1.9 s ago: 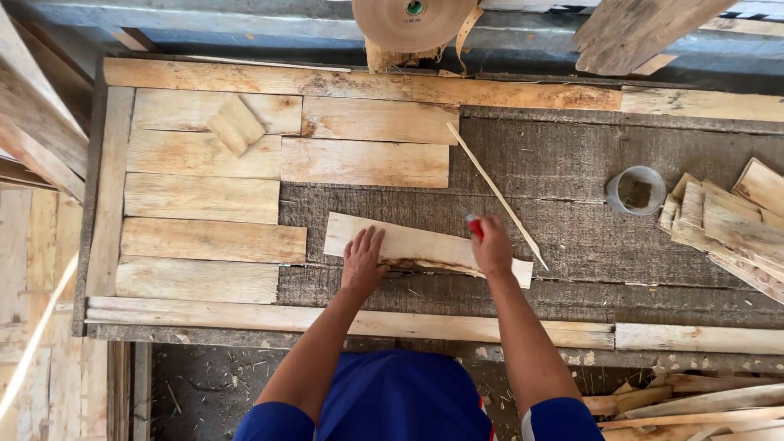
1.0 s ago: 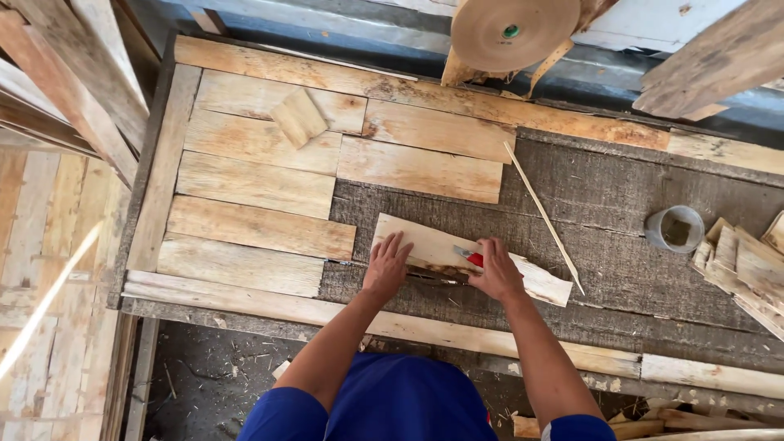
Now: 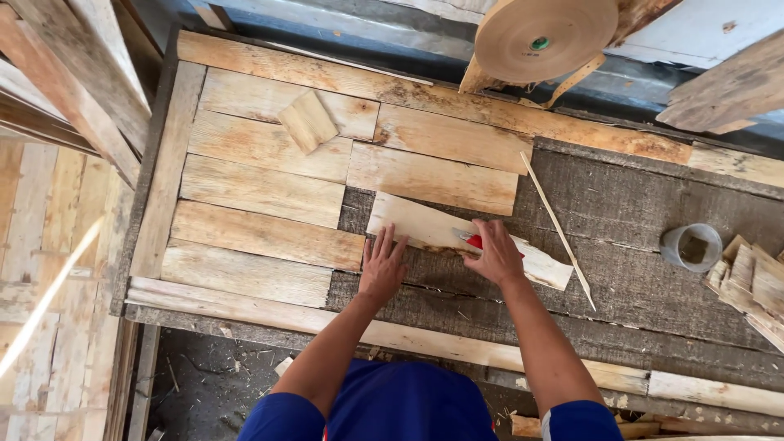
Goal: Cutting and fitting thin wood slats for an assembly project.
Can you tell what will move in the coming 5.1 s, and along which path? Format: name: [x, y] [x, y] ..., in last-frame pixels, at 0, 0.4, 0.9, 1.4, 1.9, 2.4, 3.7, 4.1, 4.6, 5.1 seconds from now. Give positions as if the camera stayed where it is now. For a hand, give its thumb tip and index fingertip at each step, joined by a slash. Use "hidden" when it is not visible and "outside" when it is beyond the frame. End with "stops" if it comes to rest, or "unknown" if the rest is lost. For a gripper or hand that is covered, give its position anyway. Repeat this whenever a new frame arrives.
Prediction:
pale wood slat with ragged bark edge: [467, 240] [451, 225] [452, 228] [468, 255] stops
red utility knife: [475, 241] [457, 226] [458, 227] [435, 227] [360, 212] [373, 218] [572, 234] [555, 224] [452, 215] [386, 172]
long thin wood sliver: [557, 228] [557, 228] [557, 228] [557, 228] [557, 228] [557, 228] [565, 226] [541, 206] [415, 204] [326, 156]
short thin wood splinter: hidden hidden hidden hidden hidden hidden [474, 227] [459, 208] hidden hidden
left hand: [406, 266]/[406, 234] [403, 258]/[396, 227] [398, 251]/[388, 230] [360, 230]/[353, 214] [351, 232]/[340, 209] [353, 232]/[343, 211] [456, 239]/[458, 234] [464, 228]/[466, 228] [434, 214]/[437, 219] [354, 162]/[356, 168]
right hand: [465, 260]/[476, 220] [447, 248]/[457, 202] [447, 249]/[457, 206] [427, 227]/[433, 220] [359, 221]/[358, 207] [378, 223]/[379, 212] [567, 242]/[581, 226] [550, 227]/[561, 219] [449, 217]/[448, 203] [377, 171]/[381, 165]

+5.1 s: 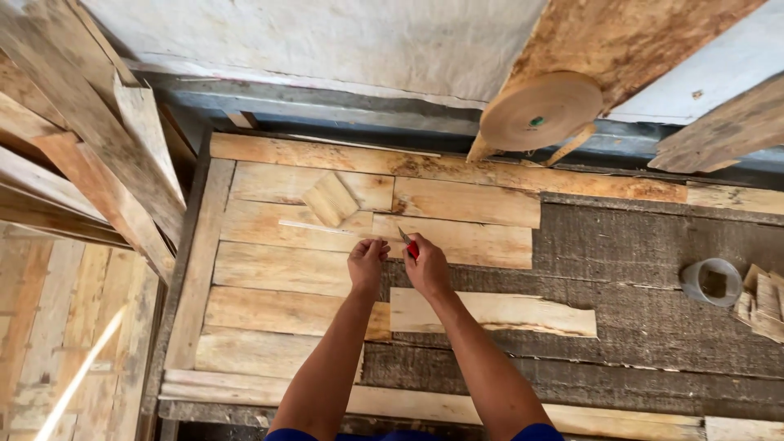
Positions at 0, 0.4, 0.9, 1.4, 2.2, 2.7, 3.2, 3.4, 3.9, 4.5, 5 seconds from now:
pale wood slat with ragged bark edge: [492, 311] [492, 311] [492, 311] [492, 311] [492, 311] [493, 318] [491, 318] [491, 317] [482, 301] [471, 293] [471, 293]
red utility knife: [412, 247] [395, 200] [387, 165] [387, 166] [437, 234] [453, 320] [451, 323] [449, 321] [439, 301] [428, 295] [426, 296]
long thin wood sliver: [349, 233] [337, 178] [366, 147] hidden hidden hidden hidden hidden hidden hidden hidden
left hand: [378, 238]/[379, 242] [367, 185]/[369, 190] [369, 152]/[371, 157] [365, 151]/[361, 144] [380, 224]/[382, 213] [388, 310]/[391, 303] [371, 321]/[373, 302] [369, 325]/[371, 302] [364, 317]/[365, 298] stops
right hand: [403, 247]/[406, 242] [392, 203]/[389, 183] [397, 170]/[389, 153] [399, 171]/[390, 152] [438, 240]/[436, 224] [443, 333]/[450, 301] [442, 348]/[446, 298] [442, 345]/[445, 295] [431, 325]/[431, 278] [422, 316]/[418, 274] [419, 316]/[417, 274]

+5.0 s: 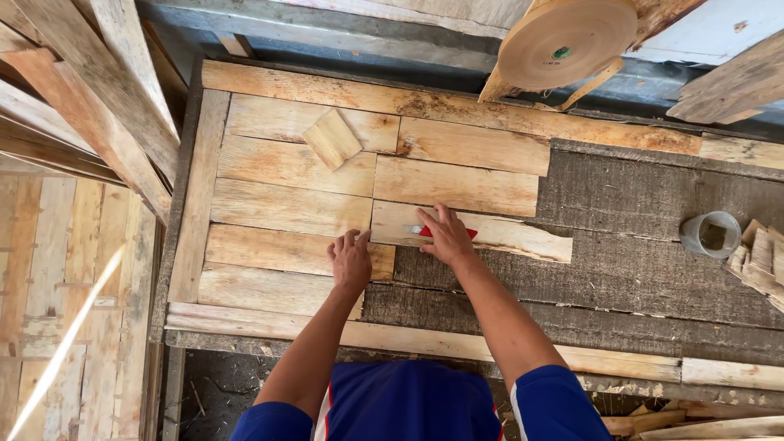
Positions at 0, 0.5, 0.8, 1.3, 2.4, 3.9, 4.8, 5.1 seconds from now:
red utility knife: [428, 232] [427, 231] [426, 230] [433, 233] [450, 244] [461, 247] [520, 233] [522, 233]
left hand: [363, 249]/[367, 231] [364, 250]/[367, 232] [364, 251]/[368, 232] [367, 249]/[367, 231] [373, 245]/[368, 222] [378, 243]/[370, 222] stops
right hand: [420, 252]/[419, 209] [420, 253]/[421, 206] [421, 253]/[422, 204] [424, 245]/[430, 208] [435, 250]/[455, 221] [442, 250]/[469, 221] [511, 233]/[529, 216] [511, 235]/[529, 218]

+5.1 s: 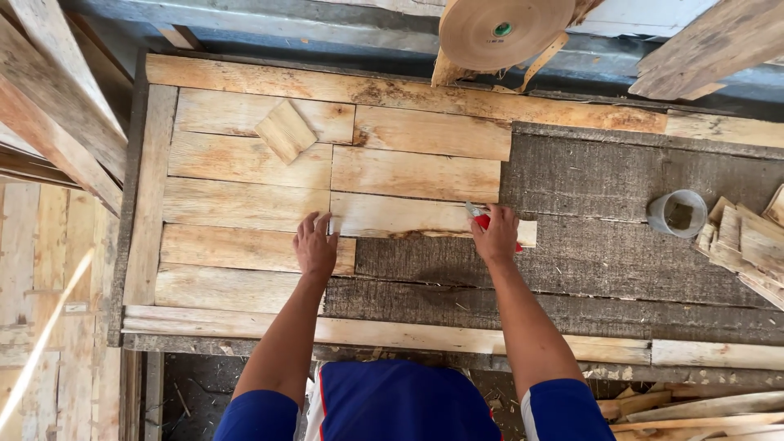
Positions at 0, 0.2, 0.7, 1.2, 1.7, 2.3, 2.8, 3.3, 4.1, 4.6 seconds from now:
red utility knife: [481, 220] [483, 219] [487, 214] [491, 211] [488, 209] [490, 207] [488, 208] [494, 210] [453, 230] [418, 224]
left hand: [338, 234]/[327, 214] [336, 234]/[325, 214] [336, 233]/[325, 213] [337, 231]/[327, 212] [342, 233]/[331, 214] [342, 235]/[331, 215] [343, 235]/[330, 215] [344, 234]/[331, 215] [390, 253]/[409, 225] [382, 242]/[398, 222]
right hand: [471, 223]/[489, 205] [471, 222]/[489, 207] [473, 220]/[491, 208] [480, 215]/[494, 208] [477, 210]/[493, 204] [476, 211]/[492, 203] [476, 211]/[492, 202] [483, 208]/[496, 205] [447, 238]/[458, 223] [417, 242]/[425, 218]

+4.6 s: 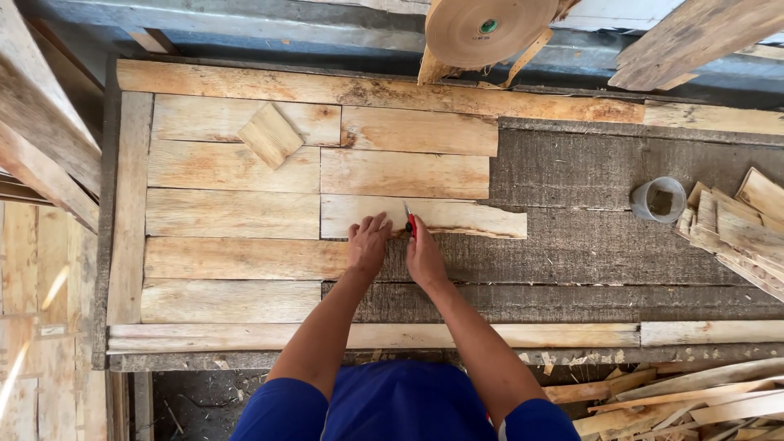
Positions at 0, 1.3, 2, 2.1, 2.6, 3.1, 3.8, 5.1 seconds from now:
red utility knife: [410, 223] [397, 218] [396, 219] [395, 219] [395, 221] [396, 223] [398, 229] [397, 250]
right hand: [411, 241]/[417, 216] [398, 241]/[412, 209] [396, 236]/[408, 206] [396, 236]/[408, 206] [397, 237]/[409, 209] [396, 241]/[408, 212] [394, 248]/[408, 218] [390, 273]/[411, 244]

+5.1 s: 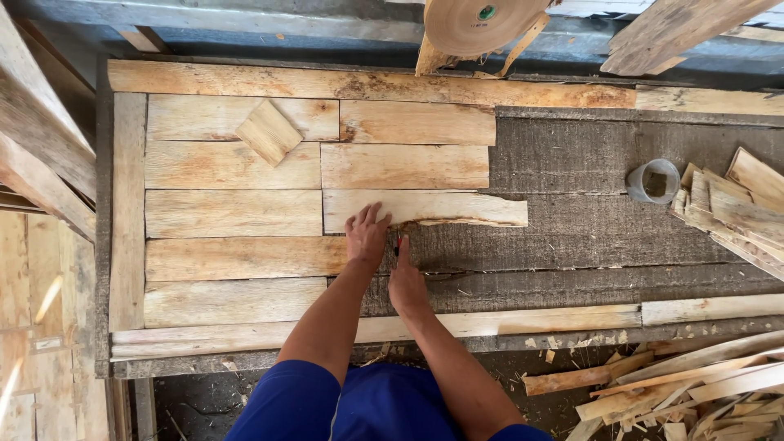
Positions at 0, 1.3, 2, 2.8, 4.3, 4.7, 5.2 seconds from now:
red utility knife: [398, 245] [398, 211] [396, 209] [397, 234] [405, 222] [399, 211] [398, 212]
right hand: [393, 268]/[411, 238] [396, 228]/[410, 199] [393, 225]/[408, 197] [396, 255]/[409, 222] [404, 240]/[418, 212] [396, 227]/[410, 199] [395, 228]/[410, 201]

